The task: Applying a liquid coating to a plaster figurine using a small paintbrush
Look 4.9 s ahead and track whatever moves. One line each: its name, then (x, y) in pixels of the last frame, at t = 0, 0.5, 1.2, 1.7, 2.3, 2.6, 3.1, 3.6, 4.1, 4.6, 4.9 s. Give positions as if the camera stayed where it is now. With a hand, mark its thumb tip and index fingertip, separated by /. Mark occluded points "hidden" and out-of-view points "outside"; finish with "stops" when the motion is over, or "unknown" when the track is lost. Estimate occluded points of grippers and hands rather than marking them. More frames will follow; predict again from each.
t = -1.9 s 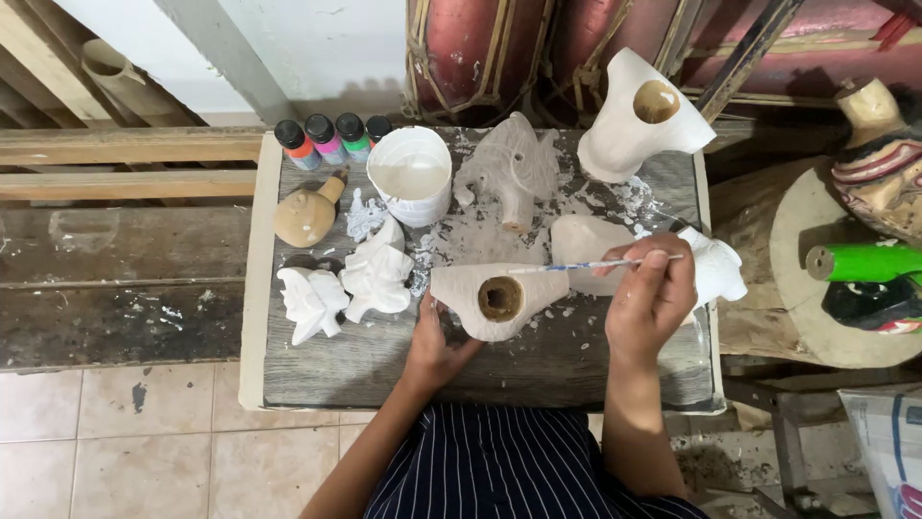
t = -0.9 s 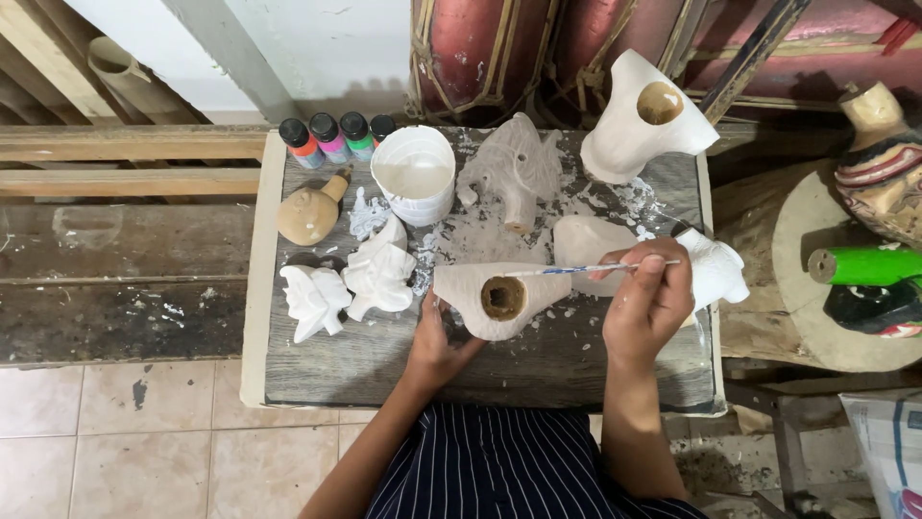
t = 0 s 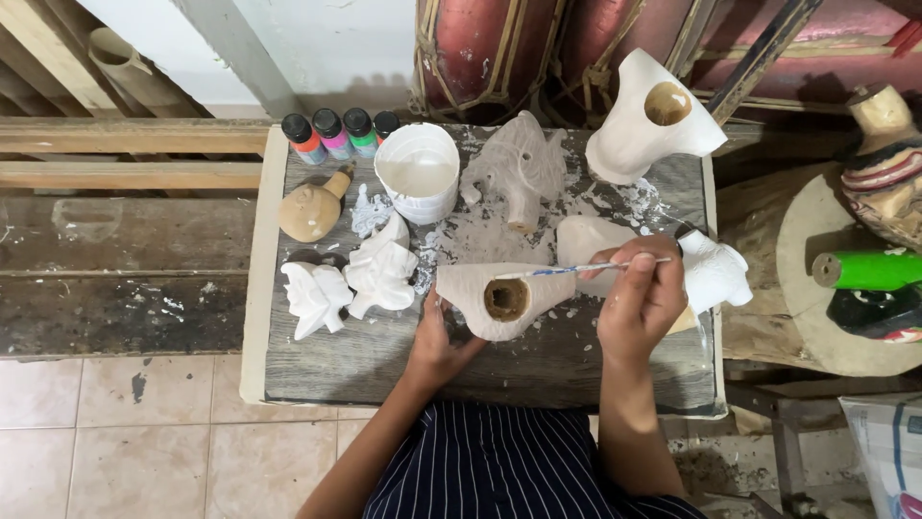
white-coated torso figurine: (504, 300) (504, 300) (503, 300) (500, 297) (500, 294) (496, 296) (495, 292) (499, 283) (496, 238) (501, 254) (512, 281)
small blue and white paintbrush: (583, 268) (584, 268) (581, 271) (626, 286) (625, 286) (630, 296) (630, 287) (630, 293) (625, 290) (651, 273) (663, 269)
left hand: (495, 327)/(442, 275) (496, 328)/(442, 277) (492, 329)/(438, 275) (492, 330)/(440, 278) (490, 335)/(436, 281) (493, 333)/(437, 280) (493, 329)/(439, 277) (498, 328)/(445, 265) (501, 300)/(447, 235) (505, 311)/(452, 243) (486, 325)/(452, 256)
right hand: (648, 261)/(621, 261) (651, 261)/(623, 261) (646, 264)/(617, 264) (703, 283)/(676, 283) (701, 278)/(675, 276) (704, 289)/(677, 292) (704, 281)/(679, 285) (701, 291)/(674, 293) (697, 289)/(674, 291) (707, 272)/(685, 273) (714, 263)/(691, 264)

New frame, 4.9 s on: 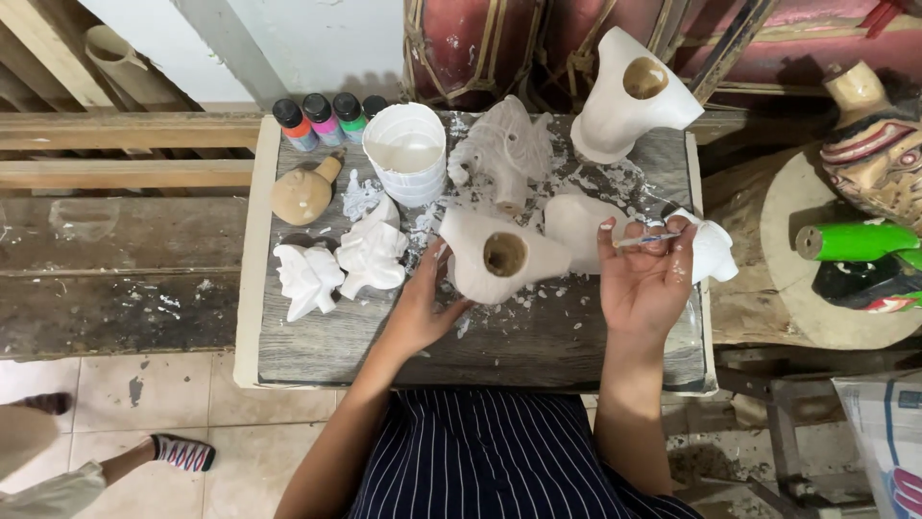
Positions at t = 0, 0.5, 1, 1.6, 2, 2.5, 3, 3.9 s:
white-coated torso figurine: (500, 257) (482, 256) (486, 252) (489, 248) (485, 244) (489, 245) (486, 248) (491, 262)
small blue and white paintbrush: (645, 239) (639, 246) (637, 248) (585, 246) (590, 263) (610, 262) (627, 267) (665, 186)
left hand: (475, 301)/(441, 232) (488, 307)/(431, 216) (487, 292)/(416, 239) (489, 302)/(434, 220) (506, 290)/(427, 199) (501, 293)/(421, 215) (496, 279)/(465, 232) (494, 323)/(483, 276)
right hand: (694, 231)/(672, 233) (680, 231)/(659, 234) (672, 230)/(656, 233) (618, 219)/(606, 222) (621, 236)/(607, 242) (646, 238)/(630, 243) (662, 243)/(645, 246) (728, 174)/(704, 176)

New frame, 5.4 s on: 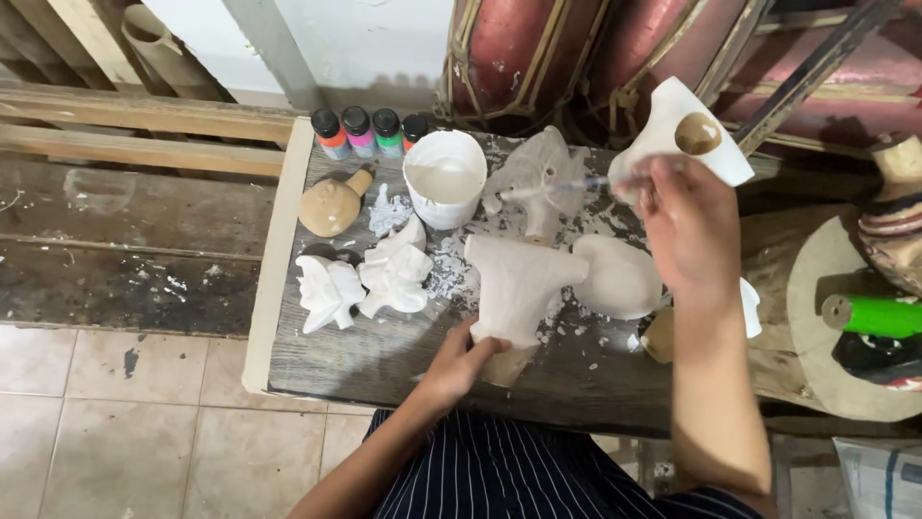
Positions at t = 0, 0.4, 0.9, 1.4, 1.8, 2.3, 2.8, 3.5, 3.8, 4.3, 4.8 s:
small blue and white paintbrush: (576, 185) (602, 280) (582, 274) (582, 283) (568, 314) (567, 319) (566, 318) (568, 290) (572, 323) (576, 327) (588, 321)
left hand: (507, 347)/(506, 333) (503, 328)/(498, 329) (503, 323)/(492, 333) (511, 338)/(456, 307) (499, 338)/(445, 288) (508, 341)/(453, 288) (505, 343)/(460, 287) stops
right hand: (654, 161)/(645, 175) (664, 282)/(645, 284) (635, 286)/(615, 279) (633, 290)/(614, 294) (612, 311)/(595, 317) (604, 313)/(585, 316) (604, 316)/(584, 319) (631, 302)/(608, 303) (618, 317)/(596, 321) (619, 317)/(601, 321) (636, 312)/(617, 317)

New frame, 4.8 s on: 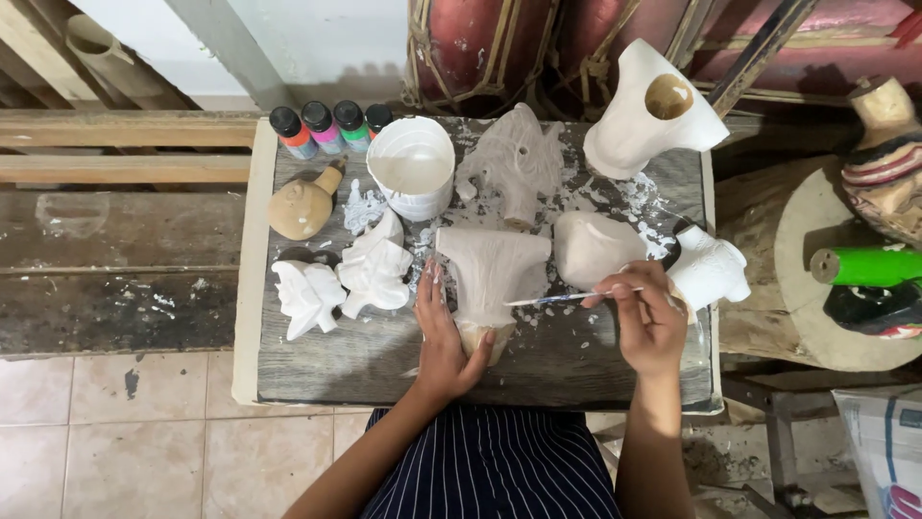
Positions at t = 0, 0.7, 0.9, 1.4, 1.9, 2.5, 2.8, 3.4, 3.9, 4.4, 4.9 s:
small blue and white paintbrush: (571, 297) (579, 221) (514, 164) (417, 155) (478, 155) (546, 243) (540, 286) (532, 298) (518, 298) (538, 275) (524, 249)
right hand: (618, 284)/(600, 290) (657, 232)/(633, 230) (558, 159)/(536, 159) (410, 151)/(425, 157) (526, 122)/(508, 128) (594, 236)/(572, 243) (588, 273)/(568, 286) (574, 285)/(555, 297) (555, 285)/(539, 297) (601, 276)/(574, 283) (583, 253)/(564, 256)

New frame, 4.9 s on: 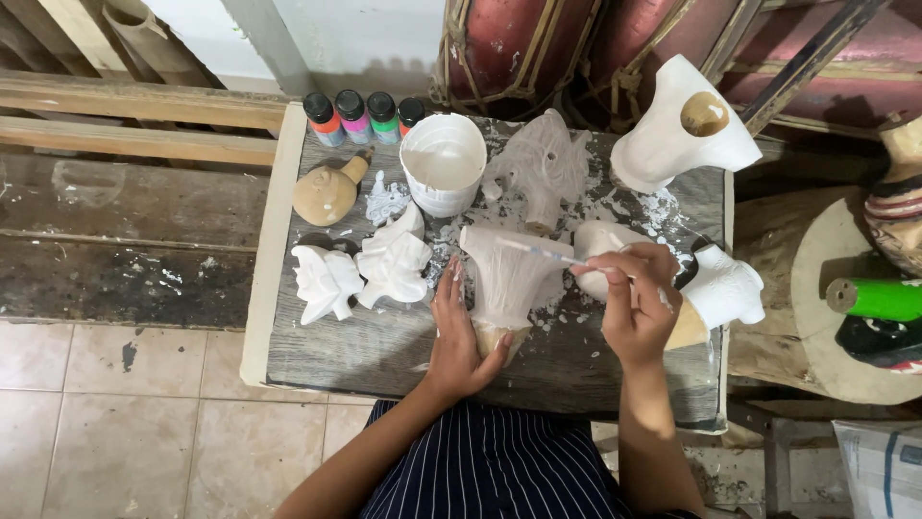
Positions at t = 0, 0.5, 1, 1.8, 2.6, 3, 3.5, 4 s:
small blue and white paintbrush: (549, 255) (548, 273) (560, 307) (562, 310) (555, 316) (544, 268) (541, 278) (537, 292)
right hand: (609, 264)/(588, 266) (603, 278)/(580, 279) (614, 302)/(592, 307) (618, 306)/(598, 308) (611, 314)/(587, 317) (603, 275)/(581, 276) (588, 284)/(568, 289) (576, 292)/(558, 300)

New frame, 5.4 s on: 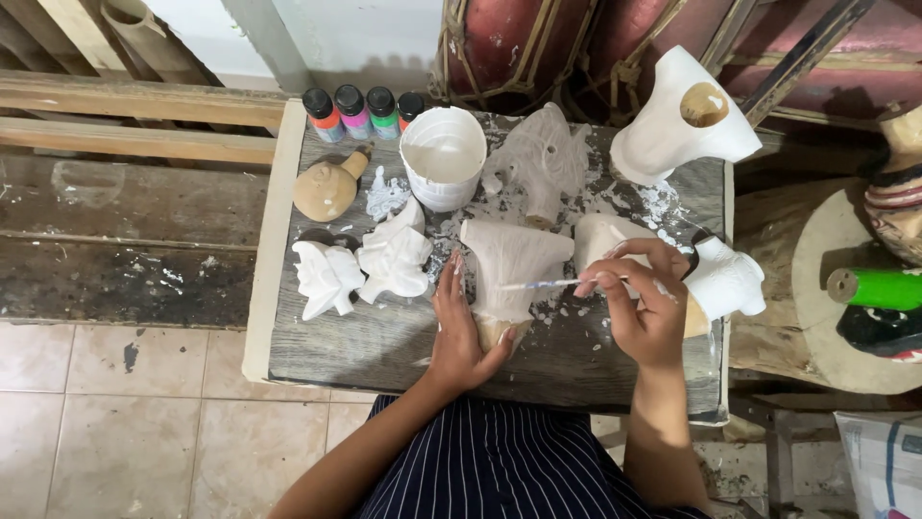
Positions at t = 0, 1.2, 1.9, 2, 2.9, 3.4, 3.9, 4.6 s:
small blue and white paintbrush: (553, 283) (541, 247) (533, 249) (535, 248) (539, 240) (530, 240) (534, 210) hidden
right hand: (600, 272)/(583, 278) (595, 242)/(571, 245) (584, 238)/(559, 244) (587, 238)/(564, 242) (590, 238)/(568, 242) (583, 237)/(560, 238) (610, 212)/(588, 214) (438, 144)/(450, 153)

